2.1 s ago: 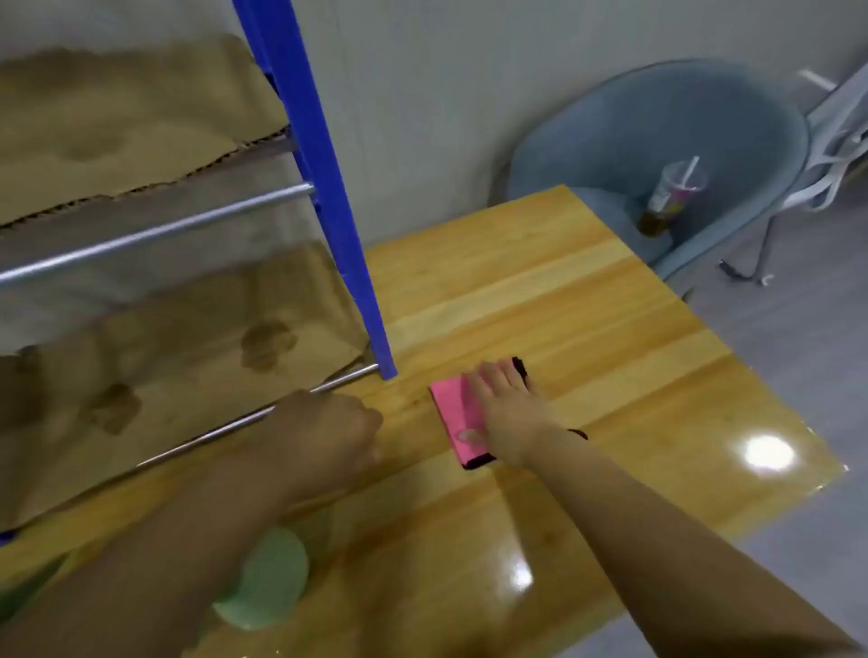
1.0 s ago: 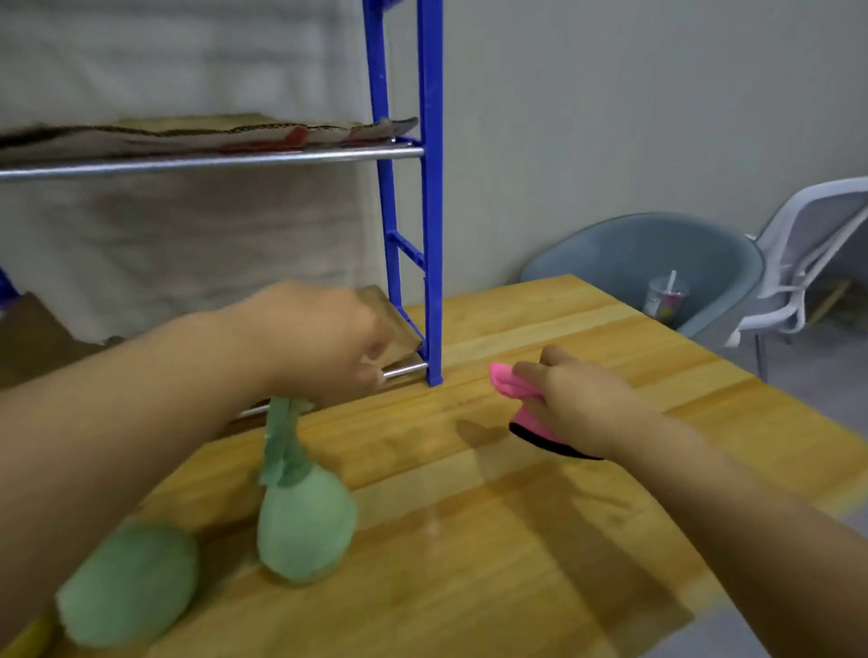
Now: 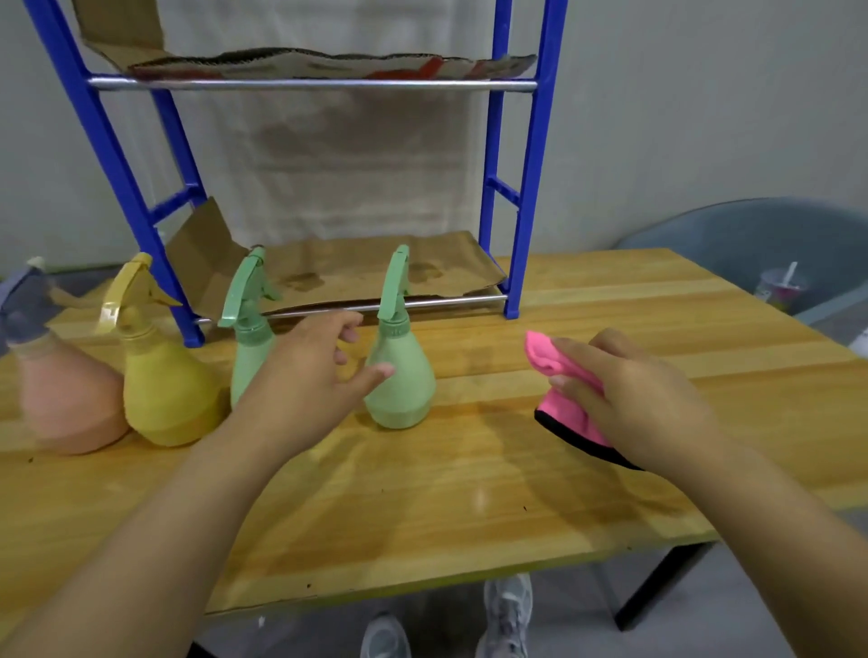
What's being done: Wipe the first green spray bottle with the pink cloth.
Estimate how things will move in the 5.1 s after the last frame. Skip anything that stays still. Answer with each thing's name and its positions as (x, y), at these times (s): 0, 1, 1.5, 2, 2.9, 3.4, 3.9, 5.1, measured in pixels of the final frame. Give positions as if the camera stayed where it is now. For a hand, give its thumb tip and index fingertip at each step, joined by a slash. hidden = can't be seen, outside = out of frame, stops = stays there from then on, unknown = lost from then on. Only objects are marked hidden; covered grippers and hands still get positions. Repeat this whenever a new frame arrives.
pink cloth with black trim: (570, 402) (490, 309) (498, 286) (480, 301) (453, 344) (480, 334) (470, 322) (514, 332)
green spray bottle: (397, 355) (433, 357) (426, 343) stops
left hand: (397, 361)/(367, 308) (455, 326)/(461, 293) (436, 319)/(439, 287) (413, 276)/(415, 260) (415, 280)/(424, 260) (414, 285)/(423, 263) (406, 285)/(416, 259) (453, 270)/(447, 255)
right hand: (554, 370)/(544, 332) (488, 302)/(462, 270) (492, 268)/(477, 239) (466, 281)/(463, 242) (439, 329)/(433, 295) (470, 315)/(466, 286) (461, 305)/(459, 273) (506, 303)/(501, 268)

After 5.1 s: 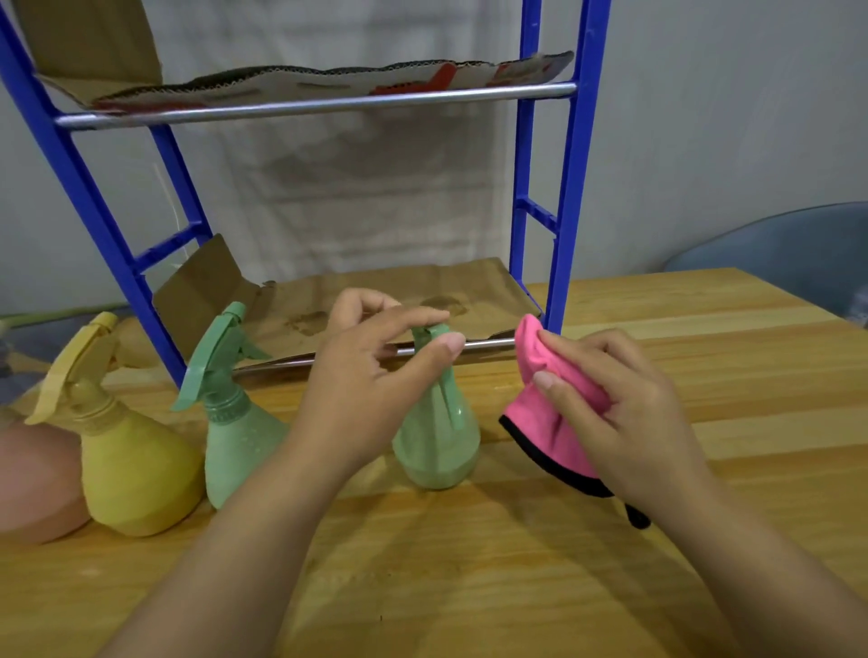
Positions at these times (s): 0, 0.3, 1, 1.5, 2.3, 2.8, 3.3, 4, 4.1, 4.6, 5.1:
pink cloth with black trim: (556, 411) (510, 406) (456, 382) (458, 424) (507, 431) (508, 463) (516, 482) (456, 431) (448, 427) (455, 428) (483, 420)
green spray bottle: (437, 411) (427, 405) (415, 402) (413, 403) (431, 401) (433, 403) (425, 396) (416, 380) (413, 378) (426, 388) (441, 391)
left hand: (468, 337)/(462, 312) (397, 334)/(412, 309) (384, 334)/(399, 313) (400, 333)/(410, 320) (444, 440)/(405, 370) (456, 436)/(428, 373) (441, 426)/(418, 371) (430, 422)/(427, 362) (430, 420)/(423, 358) (426, 423)/(415, 381) (438, 450)/(429, 380)
right hand: (543, 373)/(536, 321) (493, 377)/(493, 323) (450, 351)/(453, 317) (443, 390)/(447, 355) (494, 406)/(495, 375) (503, 428)/(485, 380) (502, 430)/(484, 422) (468, 414)/(459, 361) (450, 420)/(445, 355) (454, 413)/(453, 343) (481, 385)/(461, 337)

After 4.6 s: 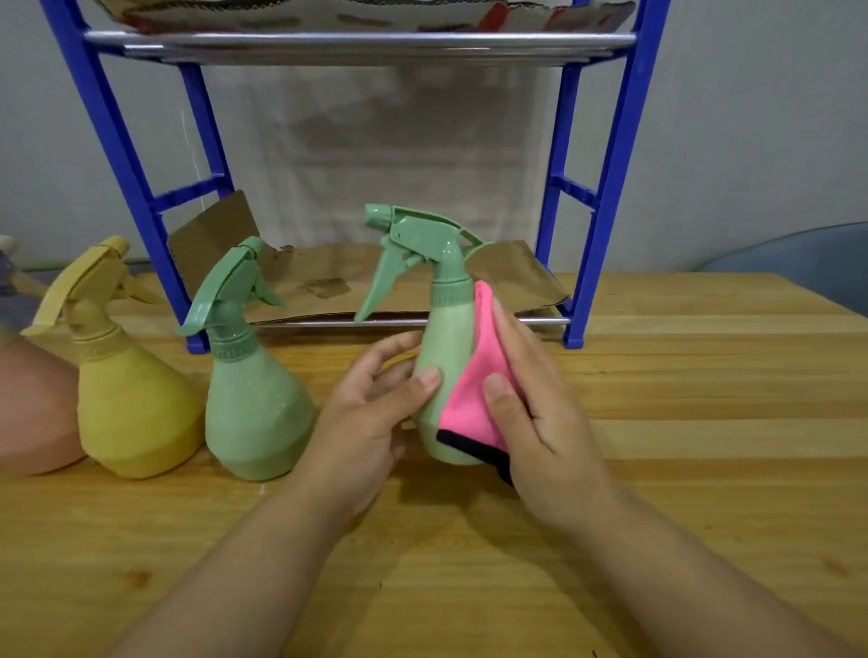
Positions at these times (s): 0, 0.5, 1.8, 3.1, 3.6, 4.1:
pink cloth with black trim: (479, 385) (511, 378) (526, 364) (527, 378) (472, 386) (505, 367)
green spray bottle: (449, 342) (468, 342) (486, 329) (488, 331) (440, 318) (474, 323)
left hand: (448, 376)/(437, 336) (462, 401)/(454, 332) (459, 373)/(458, 339) (445, 380)/(452, 330) (417, 339)/(434, 337) (461, 379)/(460, 324)
right hand: (479, 368)/(483, 294) (513, 338)/(493, 288) (527, 333)/(510, 280) (529, 335)/(499, 284) (472, 381)/(471, 308) (516, 340)/(512, 278)

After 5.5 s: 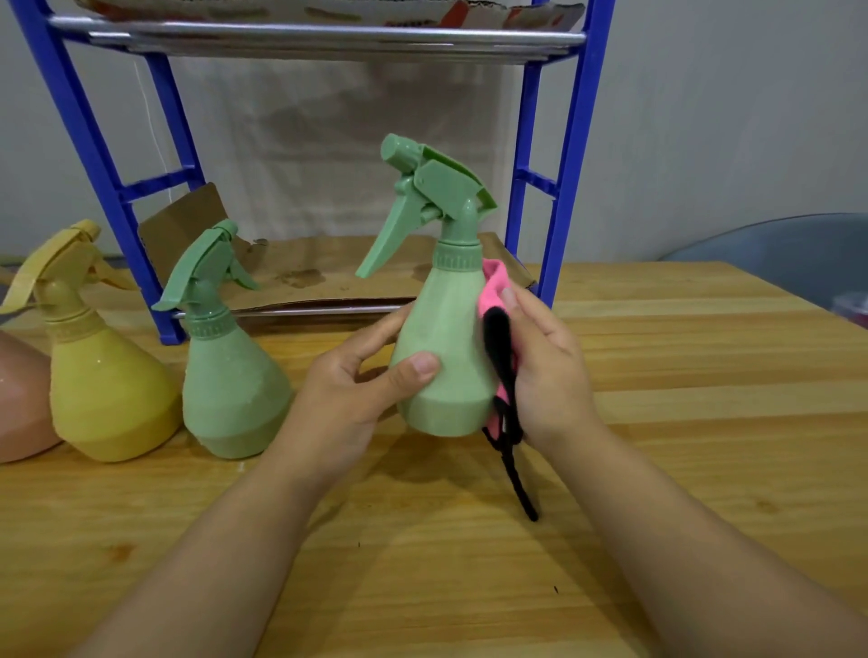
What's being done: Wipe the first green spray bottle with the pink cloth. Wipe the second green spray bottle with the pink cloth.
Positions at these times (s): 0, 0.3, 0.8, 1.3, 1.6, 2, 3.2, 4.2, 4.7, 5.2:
pink cloth with black trim: (498, 346) (501, 333) (482, 330) (475, 333) (477, 334) (506, 328) (485, 347) (547, 365) (546, 375) (552, 370)
green spray bottle: (449, 307) (462, 293) (420, 289) (417, 282) (410, 268) (442, 274) (393, 307) (437, 326) (483, 295) (488, 280)
left hand: (443, 360)/(436, 299) (443, 351)/(440, 289) (398, 324)/(419, 299) (410, 316)/(435, 300) (392, 305)/(422, 292) (426, 311)/(419, 275) (431, 341)/(386, 305) (457, 361)/(403, 308) (488, 328)/(454, 297) (482, 345)/(465, 336)
right hand: (490, 294)/(462, 268) (508, 292)/(490, 244) (489, 307)/(469, 256) (455, 328)/(476, 245) (436, 342)/(480, 246) (497, 305)/(506, 251) (460, 328)/(467, 273) (517, 347)/(519, 321) (518, 367)/(518, 329) (521, 359)/(528, 319)

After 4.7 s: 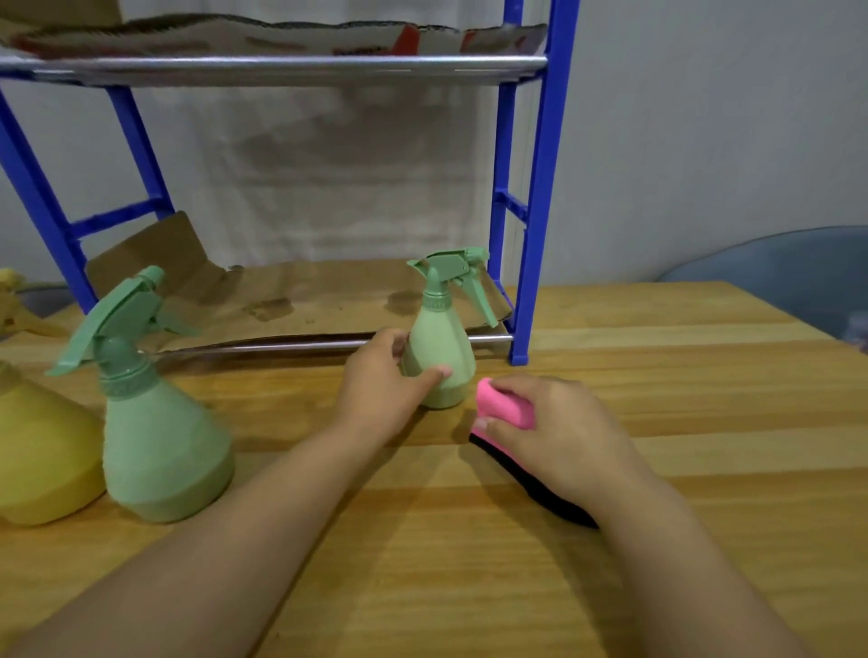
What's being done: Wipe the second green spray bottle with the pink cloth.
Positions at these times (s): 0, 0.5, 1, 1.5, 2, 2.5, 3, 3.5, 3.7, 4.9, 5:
pink cloth with black trim: (507, 427) (513, 422) (414, 481) (340, 455) (368, 417) (348, 414) (358, 413) (418, 390) (391, 408) (342, 438) (379, 417)
green spray bottle: (152, 412) (152, 412) (152, 412) (152, 412) (234, 374) (320, 385) (311, 408) (319, 428) (316, 430) (295, 440) (306, 433)
left hand: (450, 370)/(417, 335) (438, 392)/(423, 380) (268, 480)/(258, 466) (120, 396)/(85, 354) (249, 358)/(241, 311) (322, 398)/(321, 349) (329, 405)/(330, 349) (316, 410)/(315, 367) (310, 418)/(311, 348) (284, 350)/(295, 331) (282, 343)/(291, 332)
right hand: (474, 419)/(480, 373) (477, 411)/(490, 362) (365, 494)/(367, 412) (294, 466)/(297, 355) (344, 406)/(343, 329) (298, 432)/(310, 370) (350, 421)/(329, 342) (400, 373)/(413, 291) (385, 372)/(398, 295) (313, 419)/(320, 376) (363, 368)/(370, 336)

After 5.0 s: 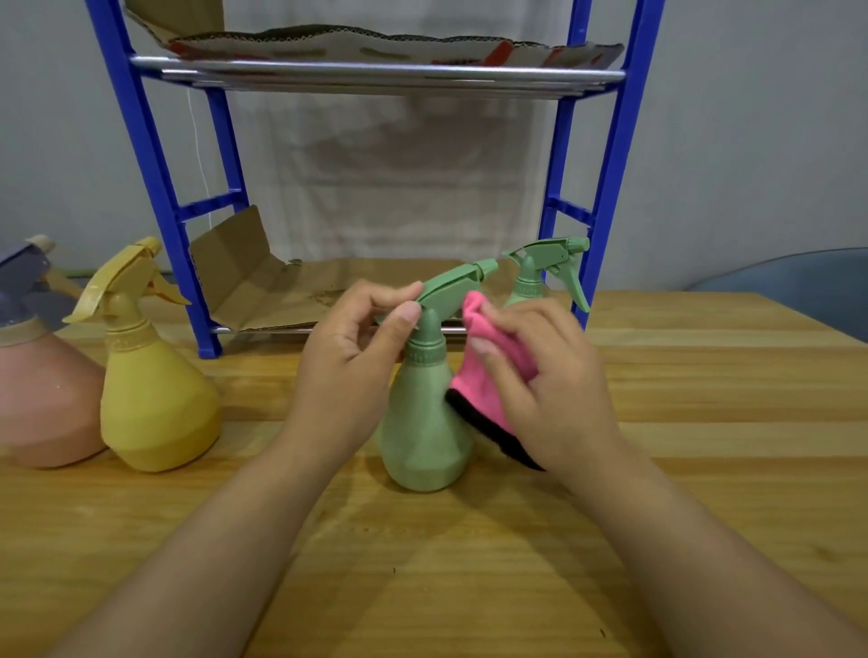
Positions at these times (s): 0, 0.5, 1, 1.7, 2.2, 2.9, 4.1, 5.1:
pink cloth with black trim: (488, 377) (512, 386) (524, 396) (532, 408) (466, 386) (448, 359) (454, 411) (524, 405)
green spray bottle: (426, 388) (434, 389) (437, 386) (442, 383) (436, 368) (422, 359) (406, 365) (432, 371)
left hand: (417, 303)/(433, 291) (431, 310)/(442, 294) (428, 297)/(450, 273) (458, 292)/(467, 264) (437, 292)/(446, 268) (396, 285)/(399, 270) (411, 296)/(393, 267) (417, 386)/(370, 330)
right hand: (478, 332)/(481, 306) (497, 336)/(501, 320) (511, 333)/(502, 308) (523, 349)/(497, 318) (454, 335)/(462, 307) (433, 298)/(435, 277) (434, 353)/(434, 332) (516, 346)/(516, 328)

